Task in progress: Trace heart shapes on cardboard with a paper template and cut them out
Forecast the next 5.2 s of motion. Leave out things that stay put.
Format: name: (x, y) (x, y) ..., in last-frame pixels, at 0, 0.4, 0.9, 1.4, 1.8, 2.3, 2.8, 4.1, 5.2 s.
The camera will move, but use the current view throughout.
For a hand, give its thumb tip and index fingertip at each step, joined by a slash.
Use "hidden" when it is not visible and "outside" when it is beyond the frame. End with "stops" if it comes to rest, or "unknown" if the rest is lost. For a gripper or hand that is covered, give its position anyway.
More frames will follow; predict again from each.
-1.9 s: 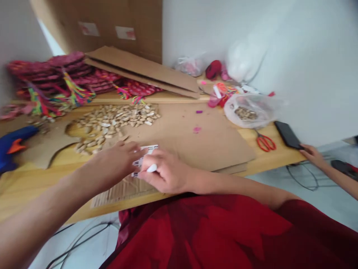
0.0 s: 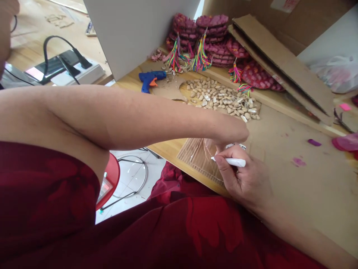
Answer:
white marker pen: (230, 161) (237, 166) (223, 154) (226, 154) (226, 149) (227, 149) (234, 159) (239, 118) (206, 128)
heart-shaped template with printed label: (219, 149) (224, 151) (220, 154) (216, 157) (215, 155) (216, 157) (221, 147) (227, 140) (216, 145)
left hand: (227, 143)/(226, 144) (229, 142)/(227, 141) (220, 143)/(226, 142) (222, 144)/(226, 144) (221, 146)/(227, 144) (219, 143)/(228, 143) (221, 143)/(233, 141) (230, 154)/(228, 147) (228, 158)/(235, 154)
right hand: (217, 157)/(221, 164) (221, 163)/(226, 167) (210, 151)/(213, 154) (214, 154)/(217, 157) (216, 148)/(219, 153) (212, 148)/(217, 154) (221, 158)/(223, 163) (226, 116)/(232, 123) (198, 132)/(204, 134)

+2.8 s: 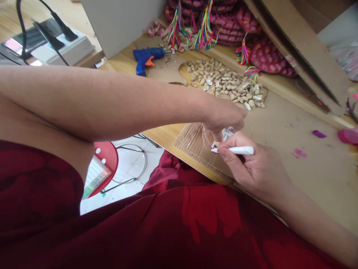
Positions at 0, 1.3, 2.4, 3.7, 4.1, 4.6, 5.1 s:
white marker pen: (234, 150) (244, 105) (206, 116) (203, 107) (204, 116) (274, 109) (294, 148)
heart-shaped template with printed label: (220, 137) (227, 131) (216, 135) (223, 133) (224, 132) (226, 132) (223, 136)
left hand: (221, 133)/(234, 131) (229, 144)/(228, 138) (228, 149)/(234, 145) (228, 145)/(230, 141) (229, 150)/(234, 146) (227, 140)/(230, 130) (218, 139)/(224, 134)
right hand: (220, 149)/(222, 154) (230, 102)/(235, 111) (197, 121)/(204, 123) (196, 111)/(201, 112) (194, 119)/(202, 122) (274, 93)/(267, 107) (301, 141)/(281, 146)

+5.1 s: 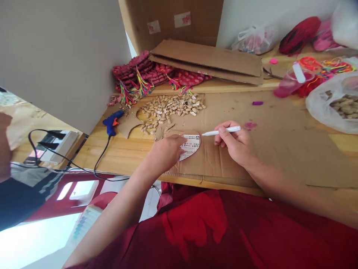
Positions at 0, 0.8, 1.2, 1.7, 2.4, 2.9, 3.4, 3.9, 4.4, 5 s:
white marker pen: (222, 131) (214, 128) (206, 131) (204, 131) (206, 133) (206, 133) (206, 134) (205, 134) (208, 131) (207, 136)
left hand: (181, 149)/(186, 142) (182, 151)/(187, 142) (182, 151)/(186, 140) (178, 150)/(184, 143) (178, 154)/(184, 145) (179, 154)/(185, 145) (176, 154)/(184, 145) (174, 154)/(183, 145) (174, 154)/(183, 146) (172, 157)/(185, 147)
right hand: (218, 126)/(218, 132) (207, 137)/(205, 130) (201, 146)/(197, 135) (198, 149)/(194, 136) (200, 149)/(197, 138) (200, 150)/(197, 138) (200, 150)/(196, 139) (200, 150)/(195, 138) (201, 149)/(197, 135) (202, 151)/(196, 139)

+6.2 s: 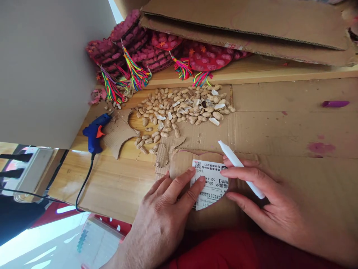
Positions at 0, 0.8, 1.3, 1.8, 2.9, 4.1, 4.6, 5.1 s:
white marker pen: (241, 170) (244, 167) (259, 159) (250, 169) (242, 168) (246, 165) stops
heart-shaped template with printed label: (202, 179) (204, 179) (201, 179) (201, 181) (202, 174) stops
left hand: (184, 196)/(202, 180) (191, 196)/(205, 181) (186, 189)/(207, 183) (187, 183)/(206, 181) (209, 199)/(204, 173) stops
right hand: (232, 190)/(223, 174) (231, 188)/(222, 171) (247, 176)/(242, 159) (239, 185)/(231, 172) (231, 183)/(224, 172) (232, 187)/(230, 169) stops

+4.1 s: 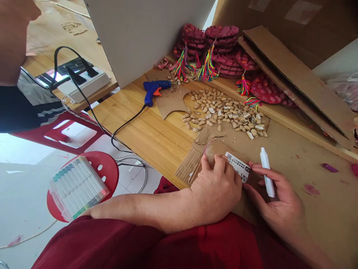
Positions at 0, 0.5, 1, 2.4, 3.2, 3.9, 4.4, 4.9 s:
white marker pen: (267, 173) (268, 172) (268, 172) (288, 175) (296, 188) (283, 203) (258, 210) (266, 206)
left hand: (234, 181)/(230, 167) (234, 181)/(231, 167) (232, 180)/(230, 167) (217, 173)/(232, 170) (220, 175)/(230, 170) (218, 173)/(230, 170) stops
right hand: (244, 185)/(252, 170) (244, 184)/(252, 169) (245, 184)/(252, 169) (272, 180)/(275, 168) (295, 183)/(284, 184) (276, 197)/(268, 200) (246, 208)/(243, 208) (254, 204)/(255, 205)

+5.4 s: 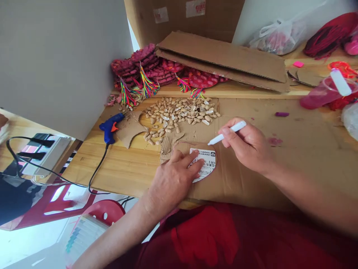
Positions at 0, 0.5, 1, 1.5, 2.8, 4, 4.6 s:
white marker pen: (227, 133) (204, 126) (196, 129) (196, 128) (196, 129) (237, 148) (268, 175)
heart-shaped template with printed label: (196, 162) (198, 161) (198, 162) (197, 162) (198, 161) (207, 175) (224, 185)
left hand: (195, 173)/(202, 163) (194, 174)/(202, 162) (194, 175)/(203, 162) (194, 175)/(202, 161) (195, 173)/(203, 162) (201, 186)/(209, 168) (207, 190)/(228, 182)
right hand: (222, 129)/(221, 136) (196, 125)/(201, 132) (191, 129)/(196, 134) (191, 129)/(197, 134) (188, 131)/(193, 134) (226, 164)/(225, 152) (250, 191)/(250, 179)

